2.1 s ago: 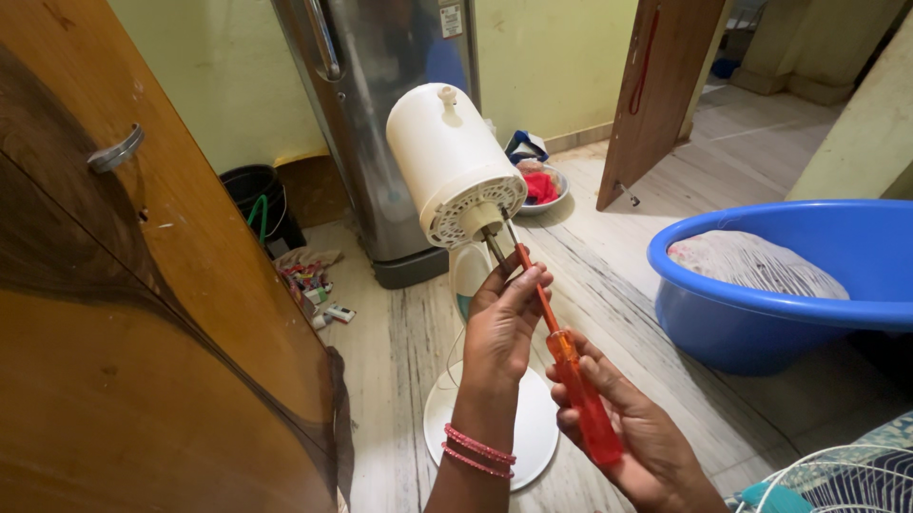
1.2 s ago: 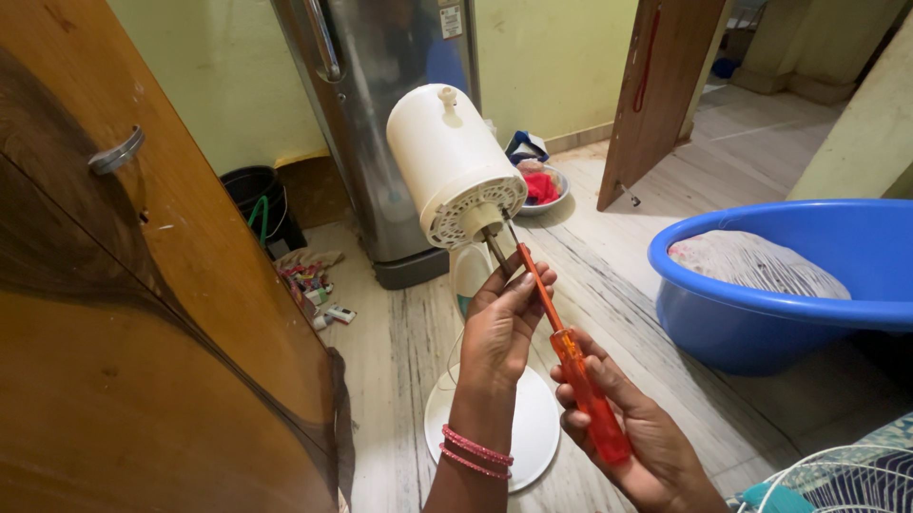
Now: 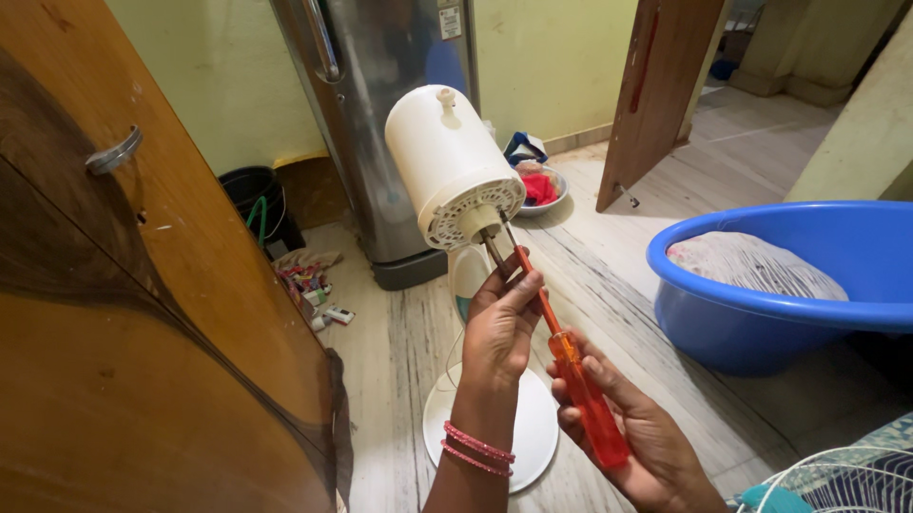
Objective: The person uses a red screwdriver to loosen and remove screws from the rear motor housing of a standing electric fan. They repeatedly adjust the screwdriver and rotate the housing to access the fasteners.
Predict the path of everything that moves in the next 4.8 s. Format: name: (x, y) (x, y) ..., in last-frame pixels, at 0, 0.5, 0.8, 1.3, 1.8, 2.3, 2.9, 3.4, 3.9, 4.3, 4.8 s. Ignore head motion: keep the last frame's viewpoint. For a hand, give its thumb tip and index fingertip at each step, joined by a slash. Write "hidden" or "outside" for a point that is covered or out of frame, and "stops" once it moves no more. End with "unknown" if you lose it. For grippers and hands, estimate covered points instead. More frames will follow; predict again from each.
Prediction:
left hand: (534, 274)/(523, 256) (527, 275)/(524, 257) (531, 272)/(521, 256) (525, 275)/(522, 257) (509, 251)/(509, 239) (481, 231)/(497, 219) stops
right hand: (597, 364)/(568, 341) (595, 360)/(557, 365) (589, 363)/(553, 365) (591, 362)/(551, 369) (584, 369)/(559, 341) (588, 365)/(560, 343) (597, 368)/(565, 342) (603, 362)/(578, 352) (598, 364)/(569, 348) stops

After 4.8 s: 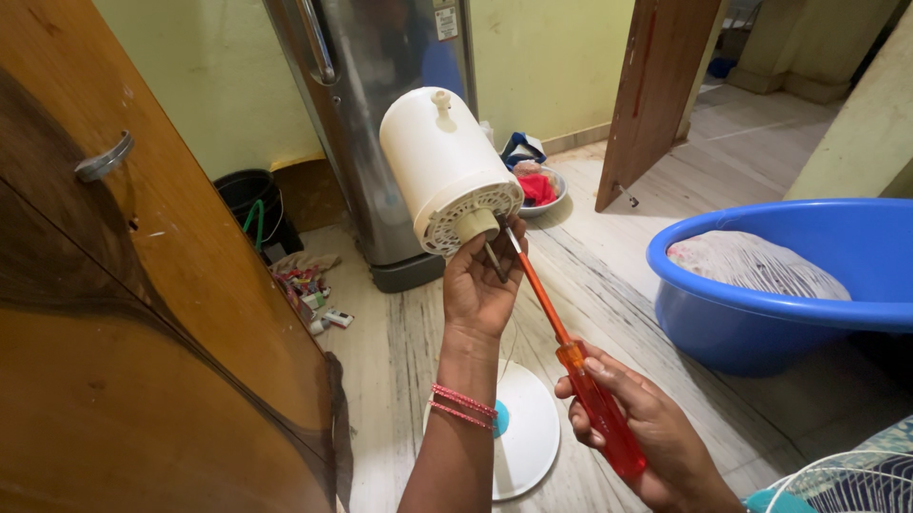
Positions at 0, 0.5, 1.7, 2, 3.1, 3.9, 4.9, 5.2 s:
right hand: (596, 363)/(569, 348) (595, 364)/(566, 351) (594, 363)/(569, 347) (594, 364)/(570, 346) (596, 360)/(571, 344) (582, 366)/(566, 337) (598, 354)/(556, 361) (586, 357)/(554, 357)

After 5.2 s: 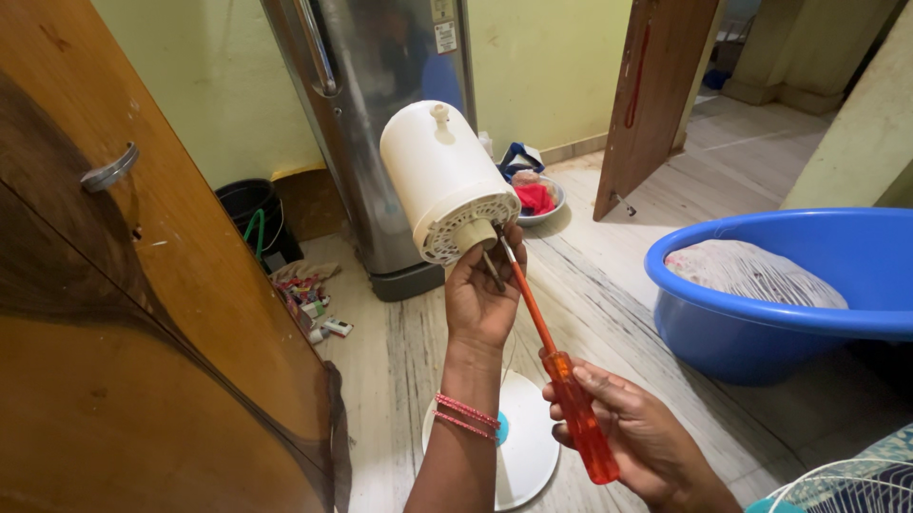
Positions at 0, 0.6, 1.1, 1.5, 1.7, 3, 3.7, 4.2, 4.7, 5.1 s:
right hand: (584, 368)/(553, 368) (583, 365)/(561, 356) (588, 358)/(564, 355) (559, 369)/(536, 356) (582, 349)/(538, 352) (565, 343)/(532, 341) (552, 345)/(522, 346) (553, 345)/(521, 344) (556, 343)/(523, 342) (560, 337)/(522, 339)

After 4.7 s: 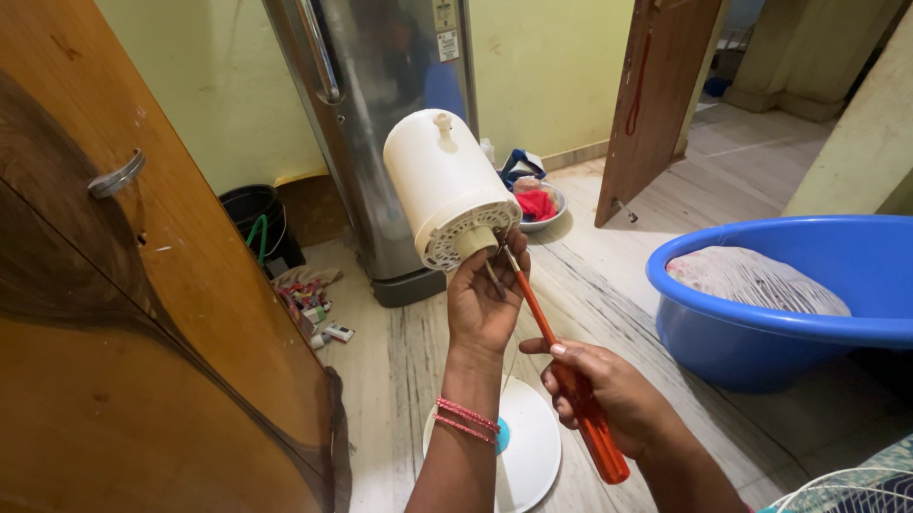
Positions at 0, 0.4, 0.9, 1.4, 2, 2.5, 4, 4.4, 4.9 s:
left hand: (483, 253)/(500, 231) (487, 250)/(498, 230) (510, 251)/(498, 230) (504, 253)/(499, 232) (492, 250)/(497, 228) stops
right hand: (558, 349)/(525, 348) (562, 343)/(525, 345) (563, 357)/(538, 350) (594, 367)/(561, 373) (553, 391)/(545, 391) (578, 375)/(553, 378) (580, 355)/(537, 362) stops

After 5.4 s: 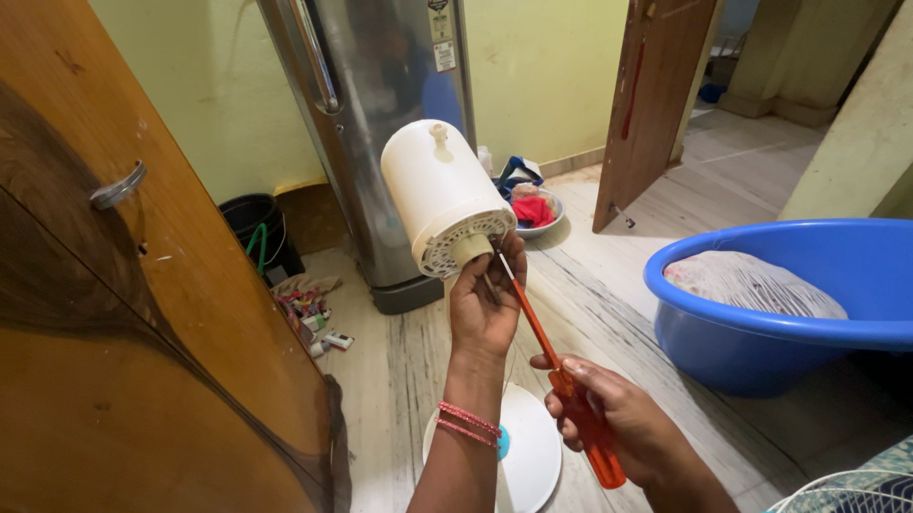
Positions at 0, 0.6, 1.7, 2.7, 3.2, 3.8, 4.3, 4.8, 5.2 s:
right hand: (573, 364)/(536, 366) (565, 362)/(536, 363) (569, 363)/(536, 368) (574, 358)/(533, 361) (545, 378)/(535, 364) (574, 369)/(527, 363) (552, 387)/(534, 369) (551, 382)/(547, 366) (551, 388)/(555, 364)

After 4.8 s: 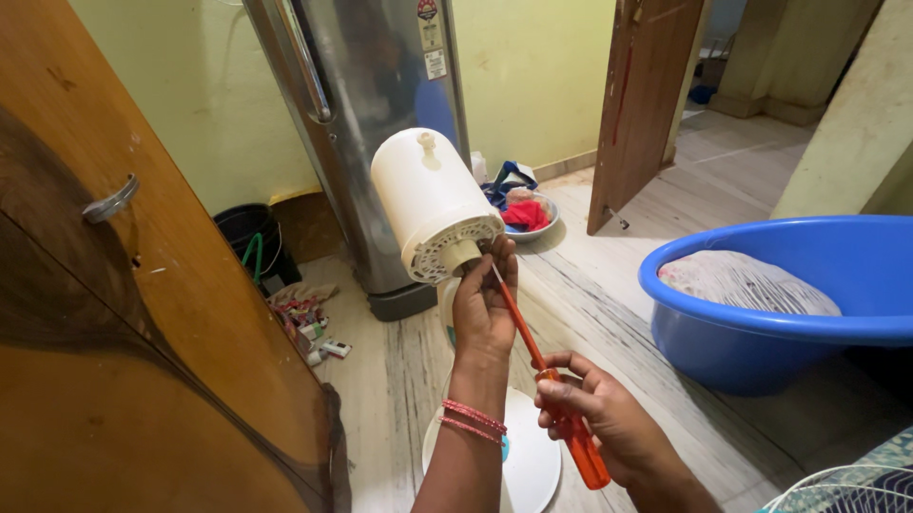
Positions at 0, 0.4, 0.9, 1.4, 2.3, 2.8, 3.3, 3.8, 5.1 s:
red screwdriver: (545, 372) (550, 370) (563, 365) (535, 272) (516, 256) (530, 296) (549, 305) (519, 257) (517, 261)
left hand: (490, 258)/(487, 240) (488, 259)/(487, 241) (475, 258)/(487, 240) (470, 266)/(487, 249) (472, 265)/(484, 257) (465, 271)/(485, 255) (464, 271)/(484, 253) (462, 276)/(480, 261) (429, 267)/(484, 255)
right hand: (545, 384)/(540, 368) (544, 390)/(548, 365) (541, 383)/(541, 374) (510, 273)/(507, 275) (489, 241)/(500, 265) (529, 284)/(510, 289) (522, 299)/(521, 299) (492, 239)/(498, 261) (494, 239)/(494, 254)

